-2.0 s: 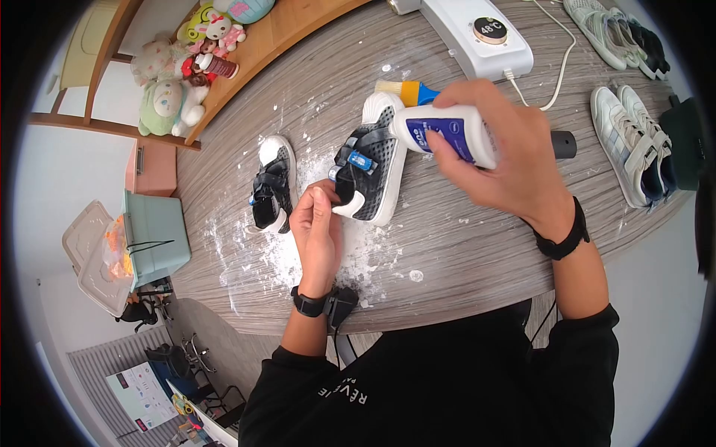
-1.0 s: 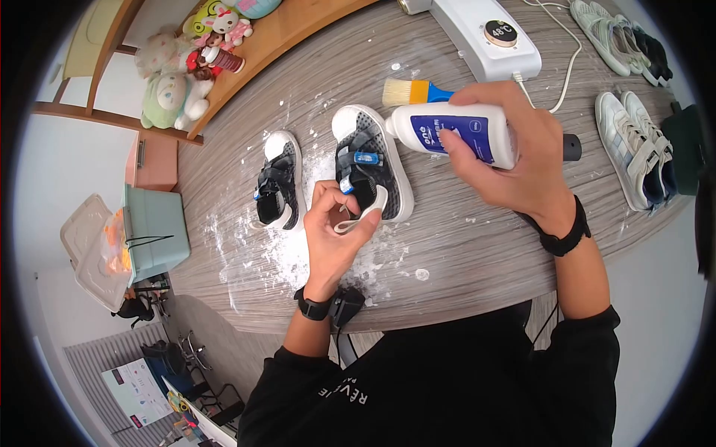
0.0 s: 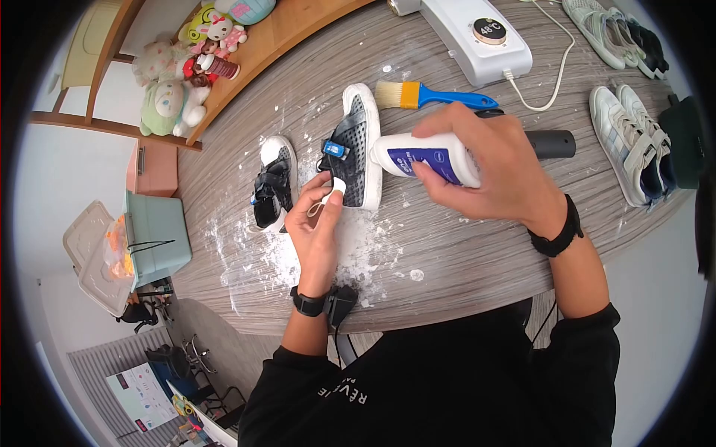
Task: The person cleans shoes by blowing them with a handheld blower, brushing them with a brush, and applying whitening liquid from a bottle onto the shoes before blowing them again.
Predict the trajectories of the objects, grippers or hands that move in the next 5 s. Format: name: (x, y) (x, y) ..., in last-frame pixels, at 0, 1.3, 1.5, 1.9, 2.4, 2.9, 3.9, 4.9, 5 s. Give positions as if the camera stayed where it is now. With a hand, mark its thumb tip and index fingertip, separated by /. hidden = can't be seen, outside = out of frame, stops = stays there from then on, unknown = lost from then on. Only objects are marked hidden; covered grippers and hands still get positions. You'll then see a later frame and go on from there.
white bottle with blue label: (426, 159) (445, 124) (425, 152) (431, 151) (441, 131) (466, 90) (452, 123) (438, 147) (438, 141)
black and white child's sneaker: (354, 151) (359, 151) (356, 150) (356, 151) (357, 150) (358, 149) (388, 187) (408, 202) (410, 201)
left hand: (335, 195)/(337, 189) (336, 194)/(337, 186) (336, 194)/(337, 185) (336, 196)/(336, 186) (337, 195)/(338, 187) (339, 196)/(336, 186) (345, 212)/(326, 184) (387, 230)/(364, 179) (387, 235)/(364, 175)
right hand: (429, 167)/(428, 137) (440, 137)/(444, 98) (425, 157)/(427, 120) (420, 164)/(428, 128) (432, 150)/(435, 110) (447, 113)/(452, 75) (448, 127)/(451, 87) (431, 164)/(426, 121) (433, 159)/(430, 114)

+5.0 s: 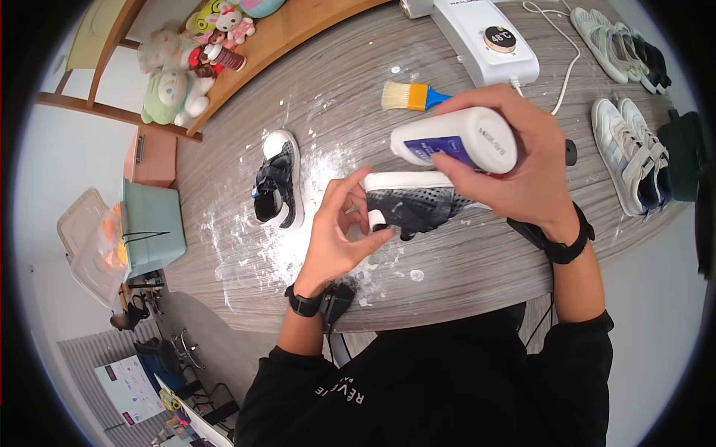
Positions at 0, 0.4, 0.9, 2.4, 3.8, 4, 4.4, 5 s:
white bottle with blue label: (452, 142) (480, 125) (471, 106) (454, 130) (461, 142) (442, 158) (440, 151) (425, 162)
black and white child's sneaker: (415, 201) (419, 202) (379, 169) (376, 164) hidden (374, 159) stops
left hand: (391, 234)/(370, 172) (381, 238)/(364, 186) (360, 212)/(322, 170) (363, 209)/(317, 159) unknown
right hand: (446, 159)/(446, 115) (473, 129)/(484, 85) (464, 110)/(474, 73) (455, 134)/(463, 94) (459, 155)/(464, 113) (444, 169)/(439, 132) (439, 168)/(446, 133) (428, 180)/(431, 145)

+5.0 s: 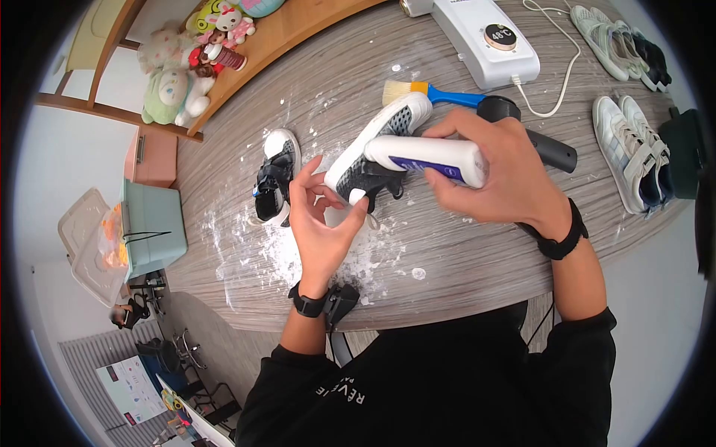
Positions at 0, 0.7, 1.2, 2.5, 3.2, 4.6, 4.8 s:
white bottle with blue label: (426, 159) (442, 138) (453, 125) (427, 177) (460, 124) (487, 105) (474, 116)
black and white child's sneaker: (375, 160) (374, 156) (396, 136) (386, 155) (392, 164) (373, 155) (373, 159)
right hand: (430, 178)/(432, 142) (443, 153)/(447, 117) (444, 134)/(451, 98) (416, 200)/(409, 160) (461, 111)/(471, 83) (473, 111)/(486, 77) (466, 121)/(471, 83)

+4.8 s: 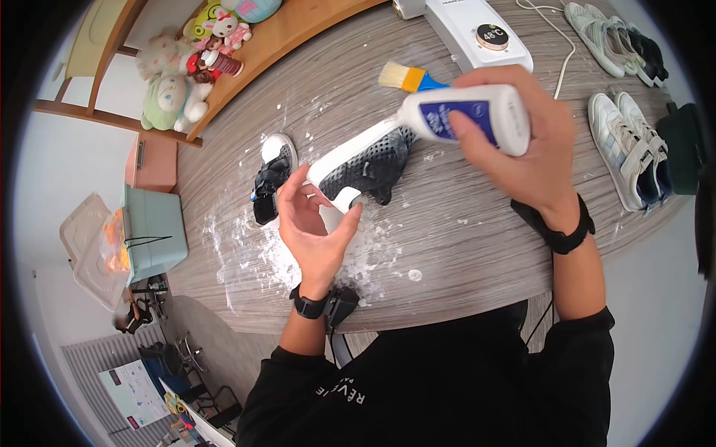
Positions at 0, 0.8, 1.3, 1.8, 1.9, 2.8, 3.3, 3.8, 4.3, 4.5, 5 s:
white bottle with blue label: (463, 117) (445, 126) (377, 211) (407, 176) (399, 185) outside (363, 28) (361, 35) (362, 18) stops
black and white child's sneaker: (367, 162) (362, 167) (372, 160) (365, 164) (365, 160) (353, 158) (344, 161) (331, 155) (327, 153) stops
left hand: (358, 205)/(304, 165) (360, 209)/(303, 166) (367, 216)/(310, 166) (365, 212)/(309, 164) (365, 212)/(309, 163) (355, 199)/(310, 165) (352, 198)/(309, 168) (334, 189)/(313, 175) (328, 187)/(312, 175) stops
right hand: (455, 123)/(459, 85) (441, 128)/(448, 91) (389, 223)/(379, 182) (405, 193)/(404, 151) (408, 189)/(405, 145) (360, 45)/(384, 28) (365, 54)/(385, 43) (363, 49)/(385, 25) (351, 30)/(366, 18) (355, 27)/(374, 20) (359, 34)/(381, 28)

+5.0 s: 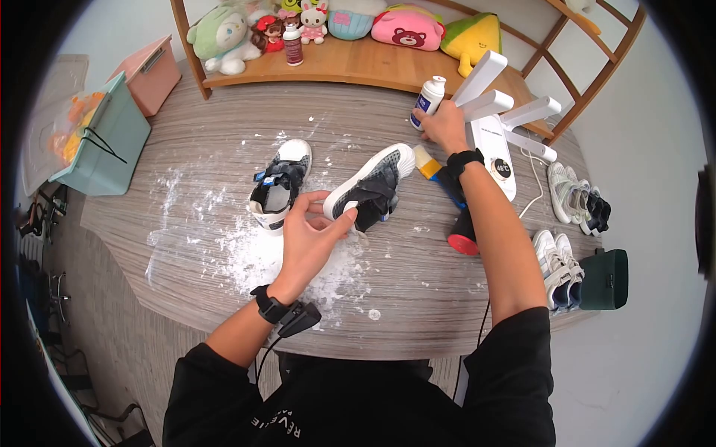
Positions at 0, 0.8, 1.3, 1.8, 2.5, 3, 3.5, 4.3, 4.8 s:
black and white child's sneaker: (369, 187) (368, 185) (350, 183) (358, 150) stops
black and white child's sneaker: (280, 184) (280, 184) (280, 184) (280, 184) (279, 178) (357, 203) (379, 207) (367, 189) (366, 191)
black and red handheld blower: (464, 231) (464, 231) (467, 232) (449, 219) (448, 214) (483, 180) (447, 167) (394, 216) (381, 224)
left hand: (352, 212)/(331, 195) (347, 206)/(331, 195) (334, 196)/(334, 210) (364, 205)/(361, 185) (283, 210)/(246, 182) (348, 233)/(339, 198) (375, 232)/(359, 206) (370, 228)/(348, 201) (368, 230)/(352, 203)
right hand: (413, 112)/(427, 116) (489, 212)/(502, 187) (490, 252)/(499, 223) (483, 247)/(495, 217) (481, 243)/(495, 221) (526, 215)/(509, 212) (487, 202)/(469, 189) (449, 237)/(453, 213) (442, 242)/(450, 216)

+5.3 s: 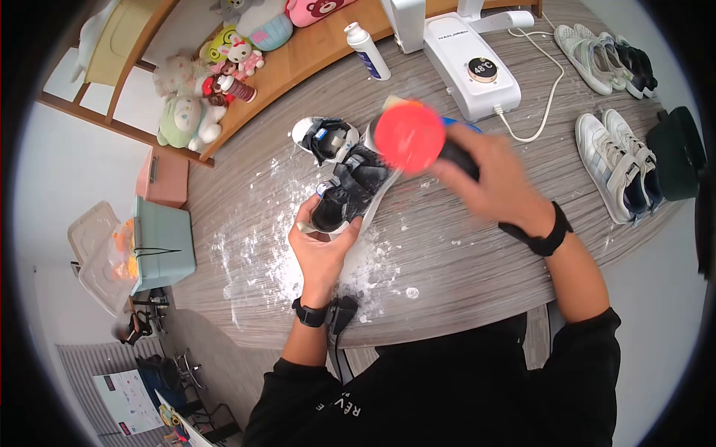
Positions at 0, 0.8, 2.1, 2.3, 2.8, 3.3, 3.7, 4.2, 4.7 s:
black and white child's sneaker: (355, 186) (365, 189) (382, 196) (376, 197) (368, 207) (369, 205) (372, 204) (370, 199) (363, 204)
black and red handheld blower: (413, 139) (416, 133) (442, 126) (440, 123) (412, 155) (416, 139) (447, 118) (435, 130) (415, 143)
left hand: (357, 220)/(327, 195) (355, 224)/(338, 195) (354, 254)/(365, 220) (365, 244)/(344, 198) stops
right hand: (428, 175)/(432, 152) (430, 164)/(441, 150) (464, 149)/(473, 133) (461, 149)/(469, 133) (426, 183)/(428, 155) (433, 165)/(438, 138) (465, 141)/(471, 124) (445, 159)/(449, 135) (432, 173)/(425, 133)

